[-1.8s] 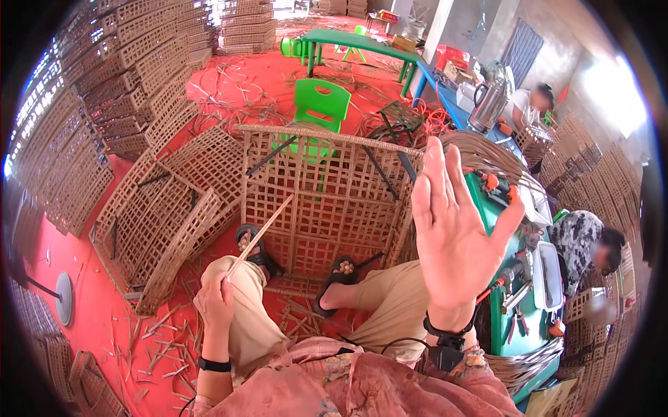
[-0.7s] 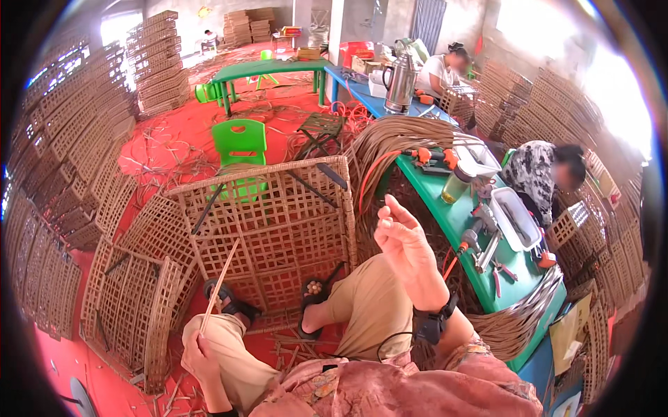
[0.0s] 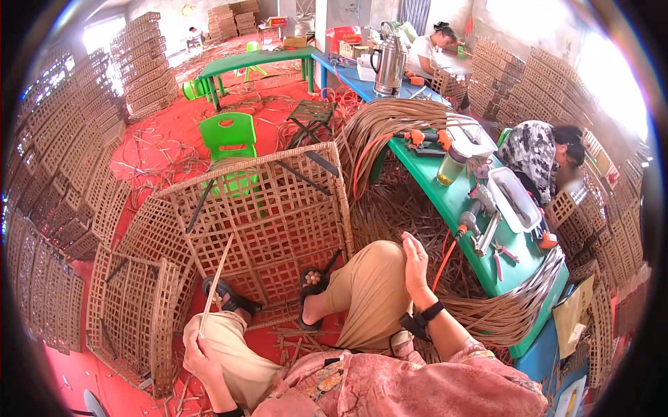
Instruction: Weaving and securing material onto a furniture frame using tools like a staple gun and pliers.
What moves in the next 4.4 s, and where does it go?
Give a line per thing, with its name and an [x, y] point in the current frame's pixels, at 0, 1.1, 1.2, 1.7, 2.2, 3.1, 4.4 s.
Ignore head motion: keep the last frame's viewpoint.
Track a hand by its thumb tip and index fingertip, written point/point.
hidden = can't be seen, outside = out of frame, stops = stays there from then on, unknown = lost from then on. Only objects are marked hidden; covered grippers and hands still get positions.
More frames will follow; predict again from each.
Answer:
woven rattan furniture frame: [263, 232] [263, 232] [263, 232] [263, 232] [263, 232] [263, 232] [255, 246]
thin tan rattan strip: [216, 281] [213, 290] [210, 292] [209, 293] [210, 291] [208, 280] [201, 315]
left hand: [200, 337]/[197, 333] [202, 336]/[198, 332] [202, 335]/[199, 332] [202, 338]/[199, 332] [201, 332]/[197, 327] [184, 319]/[181, 318] [174, 352]/[174, 348]
right hand: [408, 241]/[405, 235] [403, 239]/[401, 235] [406, 238]/[403, 234] [403, 235]/[401, 231] [392, 237]/[396, 226] [315, 309]/[321, 275] [271, 219]/[276, 187]

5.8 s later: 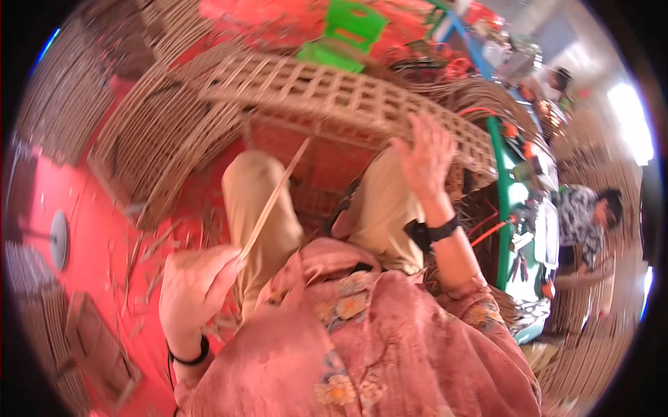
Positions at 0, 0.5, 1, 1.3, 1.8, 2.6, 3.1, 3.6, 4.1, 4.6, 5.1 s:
thin tan rattan strip: [273, 198] [266, 222] [302, 218] [300, 164] [323, 145] [319, 152] [315, 156] [304, 211] [246, 246] [321, 148] [319, 154]
left hand: [238, 263]/[234, 255] [254, 287]/[251, 282] [277, 302]/[275, 299] [282, 188]/[285, 190] [317, 145]/[311, 138] [312, 151]/[313, 145] [303, 177]/[302, 174] [277, 273]/[274, 271] [144, 294]/[137, 291] [309, 148]/[307, 141] [316, 153]/[314, 144]
right hand: [393, 140]/[410, 115] [348, 169]/[357, 141] [298, 140]/[299, 144] [315, 147]/[312, 149] [328, 148]/[327, 151] [317, 147]/[317, 157] [312, 141]/[313, 149] [307, 150]/[320, 141] [319, 146]/[318, 140] [327, 145]/[327, 154] [319, 149]/[317, 161]

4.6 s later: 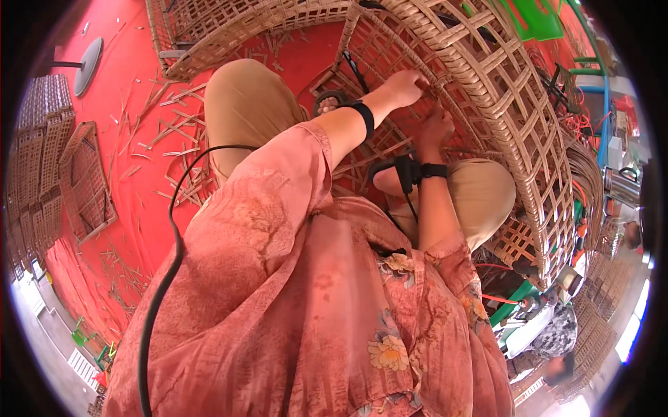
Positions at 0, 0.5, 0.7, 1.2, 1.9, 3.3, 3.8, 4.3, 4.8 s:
woven rattan furniture frame: [467, 107] [467, 107] [467, 107] [456, 98] [477, 86] [456, 87] stops
thin tan rattan strip: [430, 99] [424, 103] [429, 102] [364, 139] [418, 63] [440, 74] [435, 71] [435, 80] [431, 85]
left hand: [419, 91]/[421, 81] [423, 101]/[426, 89] [419, 100]/[421, 94] [415, 98]/[409, 91] [396, 67]/[381, 70] [425, 78]/[426, 86] [422, 89]/[418, 89] [423, 92]/[419, 97] [421, 101]/[419, 105]
right hand: [437, 101]/[430, 107] [426, 98]/[416, 107] [420, 97]/[413, 108] [494, 204]/[515, 194] [540, 111]/[553, 101] [518, 285]/[532, 288] [508, 236]/[519, 237] [509, 233]/[520, 231] [508, 229]/[519, 228]

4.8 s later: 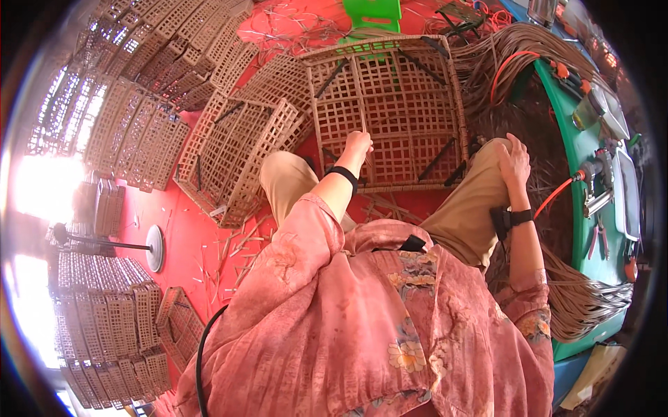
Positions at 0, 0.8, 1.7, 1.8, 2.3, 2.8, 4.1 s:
thin tan rattan strip: [363, 123] [369, 125] [397, 111] [399, 109] [404, 120] [409, 118] [368, 119]
left hand: [367, 137]/[371, 141] [379, 128]/[381, 131] [446, 195]/[446, 189] [426, 176]/[424, 175] [369, 115]/[367, 116] [369, 112]/[373, 116] [361, 116]/[362, 122]
right hand: [500, 145]/[511, 135] [477, 141]/[483, 137] [409, 119]/[406, 123] [412, 116]/[407, 121] [412, 115]/[408, 120] [421, 117]/[422, 119] [368, 106]/[369, 116]

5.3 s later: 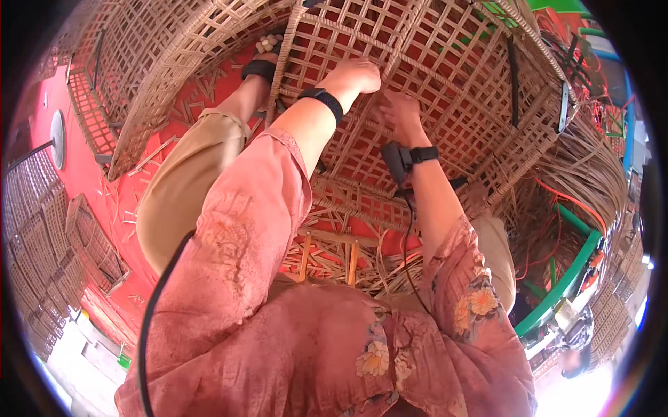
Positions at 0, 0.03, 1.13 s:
thin tan rattan strip: [376, 117] [374, 123] [374, 88]
right hand: [389, 85]/[385, 90] [391, 84]/[389, 90] [379, 88]/[373, 84]

